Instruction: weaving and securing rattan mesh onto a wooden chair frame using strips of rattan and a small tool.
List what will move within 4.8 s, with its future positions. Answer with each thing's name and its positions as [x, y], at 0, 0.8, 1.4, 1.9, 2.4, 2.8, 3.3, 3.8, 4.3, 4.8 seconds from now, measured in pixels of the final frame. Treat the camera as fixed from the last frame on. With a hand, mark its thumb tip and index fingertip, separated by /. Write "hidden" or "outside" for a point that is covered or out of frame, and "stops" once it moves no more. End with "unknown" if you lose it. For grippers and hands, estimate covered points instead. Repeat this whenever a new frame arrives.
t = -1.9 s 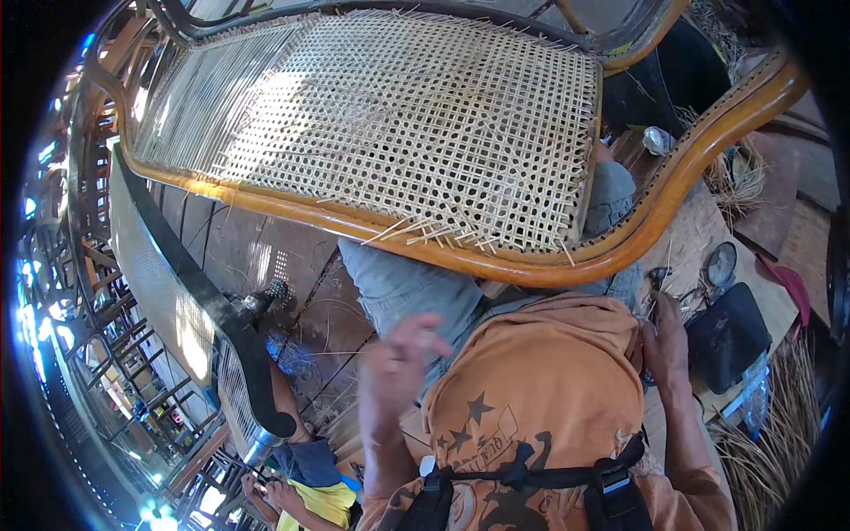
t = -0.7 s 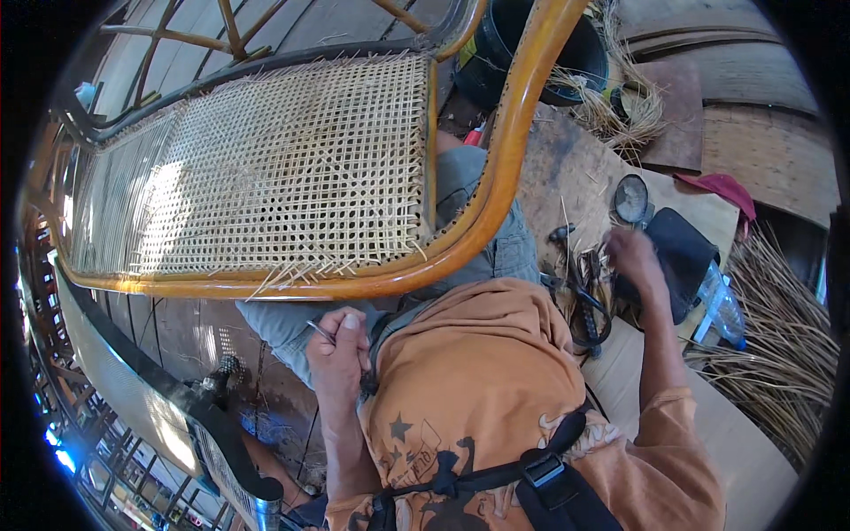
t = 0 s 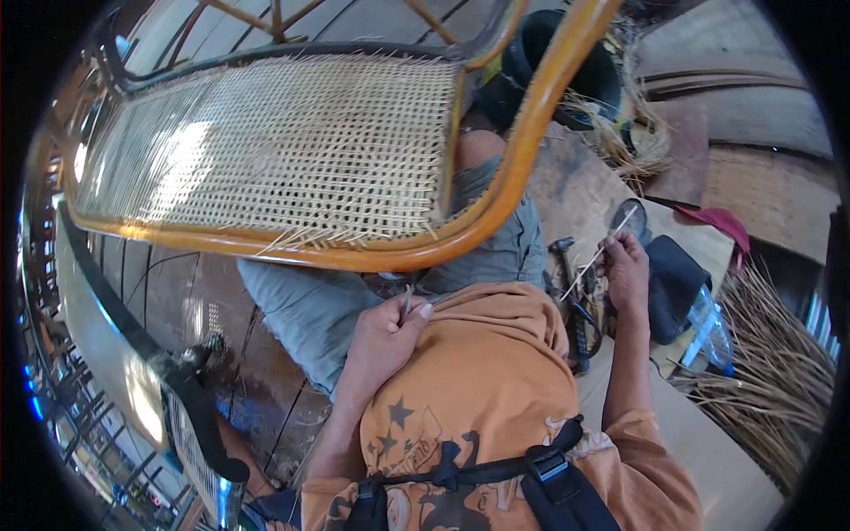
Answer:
small knife with black wrapped handle: [405, 308] [421, 272] [395, 200] [385, 200] [353, 183] [329, 202] [367, 216] [326, 175] [314, 210] [335, 190]
thin rattan strip: [599, 254] [481, 198] [418, 184] [429, 193] [444, 180] [430, 190] [389, 206] [432, 191] [416, 198] hidden
left hand: [423, 310]/[424, 315] [435, 270]/[437, 282] [405, 211]/[396, 215] [384, 197]/[363, 205] [403, 200]/[399, 199] [405, 203]/[389, 196] [366, 214]/[334, 225] [382, 202]/[383, 199] [379, 215]/[374, 213] [389, 211]/[386, 208]
right hand: [611, 238]/[610, 241] [496, 172]/[486, 175] [431, 184]/[423, 175] [448, 185]/[450, 187] [455, 191]/[459, 191] [443, 190]/[444, 191] [393, 199]/[403, 195] [429, 195]/[436, 193] stops

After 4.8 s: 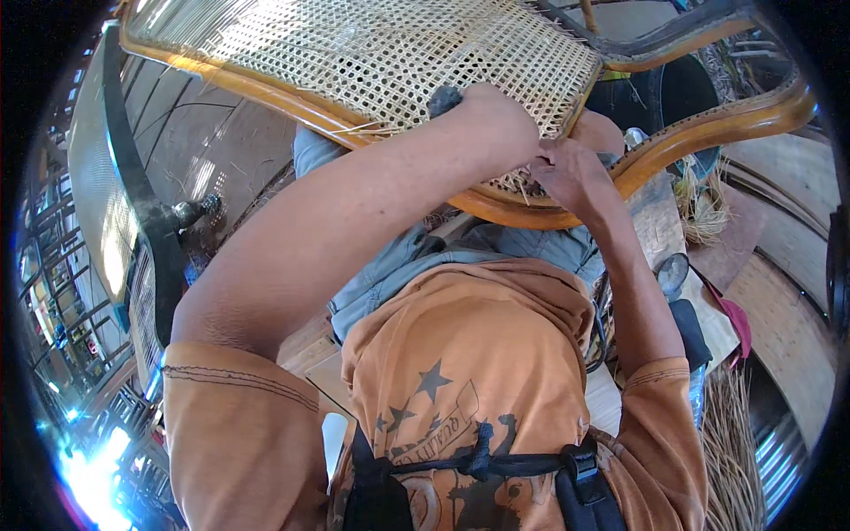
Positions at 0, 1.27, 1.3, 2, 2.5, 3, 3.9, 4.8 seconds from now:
small knife with black wrapped handle: [449, 102] [497, 138] [498, 136] [442, 162] [451, 176] [440, 231] [511, 158] [494, 246]
thin rattan strip: hidden [521, 134] [522, 133] [552, 141] [535, 148] [470, 172] [537, 155] [540, 157]
left hand: [497, 151]/[491, 147] [488, 153]/[466, 149] [485, 154]/[469, 151] [455, 174]/[423, 170] [453, 183]/[432, 180] [461, 227]/[437, 224] [500, 189]/[467, 177] [498, 247]/[489, 238]
right hand: [533, 156]/[533, 157] [533, 159]/[528, 154] [533, 159]/[528, 154] [573, 132]/[574, 126] [565, 151]/[567, 147] [568, 172]/[575, 167] [554, 228]/[562, 216] [584, 269]/[587, 264]

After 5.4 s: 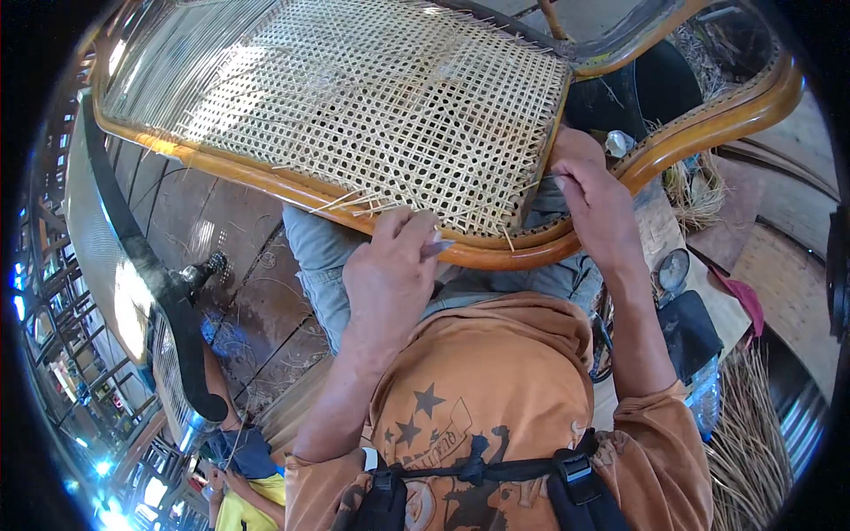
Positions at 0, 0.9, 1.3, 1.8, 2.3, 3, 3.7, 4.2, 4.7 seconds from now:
small knife with black wrapped handle: [433, 248] [488, 168] [451, 190] [431, 203] [426, 199] stops
left hand: [429, 239]/[431, 221] [506, 182]/[503, 190] [483, 167]/[484, 180] [454, 150]/[467, 164] [449, 148]/[464, 160] stops
right hand: [565, 180]/[565, 171] [550, 193]/[546, 189] [550, 193]/[545, 189] [548, 186]/[553, 181] [544, 184]/[548, 183] [542, 184]/[547, 181] [541, 184]/[547, 182] [542, 182]/[546, 181] [661, 177]/[673, 159]

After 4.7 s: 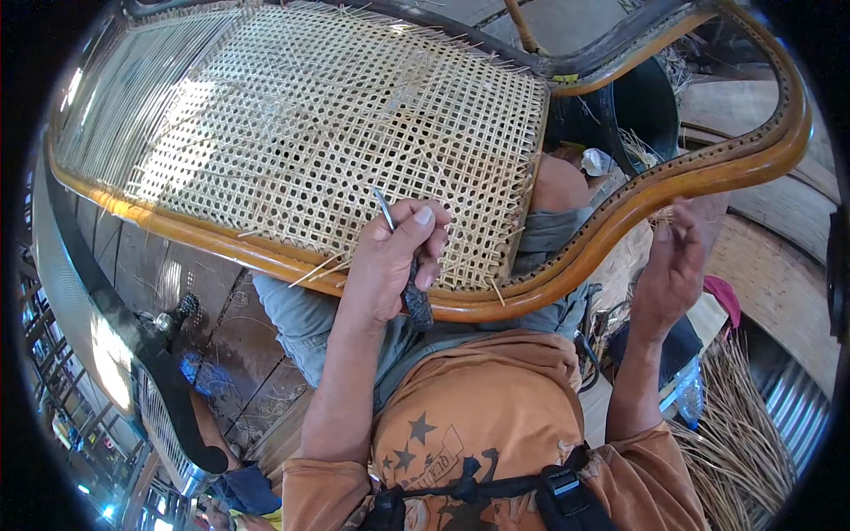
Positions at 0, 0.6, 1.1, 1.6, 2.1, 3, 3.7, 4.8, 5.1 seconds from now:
wooden chair frame with rattan mesh: [332, 139] [348, 157] [352, 156] [346, 151] [351, 152] [359, 155] [330, 151] [336, 139] [339, 129]
small knife with black wrapped handle: [405, 262] [403, 257] [407, 258] [408, 259] [406, 256] [427, 293] [410, 285] [392, 302] [389, 310]
left hand: [427, 210]/[443, 220] [414, 211]/[432, 223] [417, 210]/[433, 223] [419, 209]/[437, 219] [422, 206]/[439, 218] [443, 293]/[439, 304] [438, 283]/[441, 298] [423, 291]/[430, 309] [421, 297]/[429, 313]
right hand: [652, 223]/[666, 205] [618, 206]/[621, 190] [615, 212]/[618, 195] [614, 208]/[615, 195] unknown

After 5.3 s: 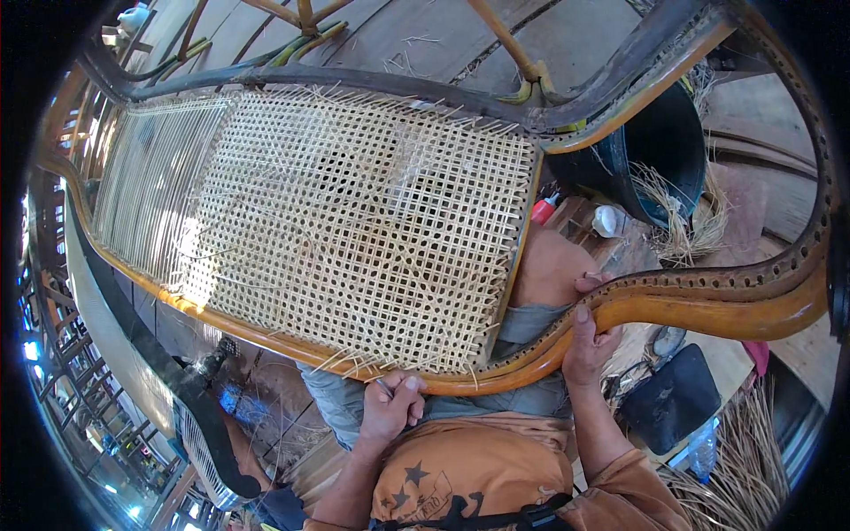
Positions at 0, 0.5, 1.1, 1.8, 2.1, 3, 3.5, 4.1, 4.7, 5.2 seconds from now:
wooden chair frame with rattan mesh: [335, 226] [335, 226] [332, 224] [329, 222] [329, 223] [336, 264] [364, 248] stops
small knife with black wrapped handle: [386, 390] [386, 391] [386, 392] [385, 391] [385, 390] [467, 309] [453, 323] [448, 330] [439, 339] [460, 323]
left hand: [414, 378]/[423, 388] [413, 379]/[423, 387] [414, 380]/[422, 388] [413, 378]/[422, 387] [413, 377]/[422, 387] [475, 321]/[476, 311] [476, 329]/[478, 317] [471, 336]/[473, 313] [466, 331]/[466, 314] [475, 330]/[480, 311]
right hand: [577, 311]/[595, 279] [578, 310]/[594, 282] [578, 312]/[592, 282] [576, 311]/[593, 280] [577, 311]/[597, 279] [581, 292]/[592, 267] [628, 252]/[629, 245] [653, 311]/[654, 304] [623, 354]/[623, 351] [593, 298]/[594, 292]

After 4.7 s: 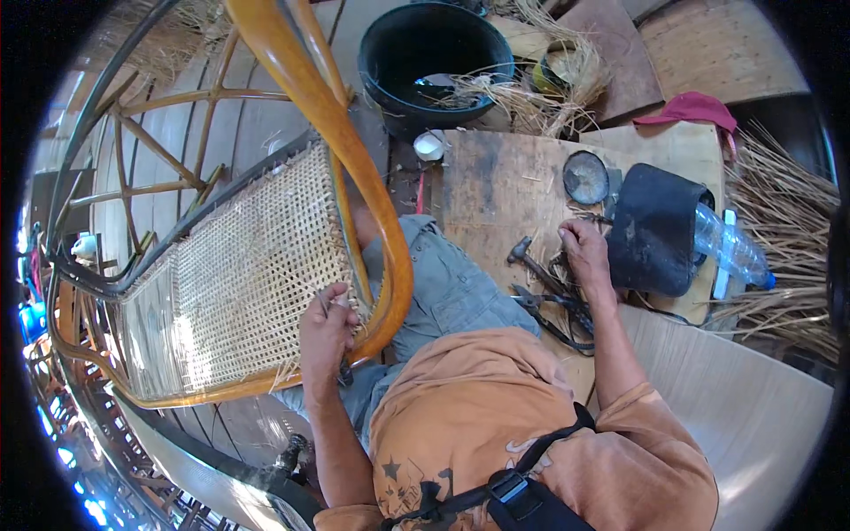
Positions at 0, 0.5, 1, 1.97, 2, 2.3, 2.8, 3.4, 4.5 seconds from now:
small knife with black wrapped handle: [328, 319] [343, 299] [352, 288] [354, 283] [356, 284] [348, 288] [333, 300] stops
small glue applicator stick: hidden hidden hidden [397, 147] [399, 141] [411, 138] [430, 134] hidden [378, 256]
left hand: [341, 300]/[345, 290] [353, 297]/[358, 282] [363, 288]/[358, 293] [366, 287]/[361, 287] [367, 287]/[358, 289] [350, 282]/[344, 277] [353, 288]/[359, 287] [355, 281]/[360, 282] [356, 276]/[359, 284]
right hand: [563, 230]/[564, 227] [472, 205]/[473, 200] [442, 191]/[440, 187] [415, 148]/[415, 145] [418, 136]/[419, 133] [454, 128]/[458, 128] [438, 140]/[434, 139] [449, 153]/[449, 156] [391, 244]/[394, 239]

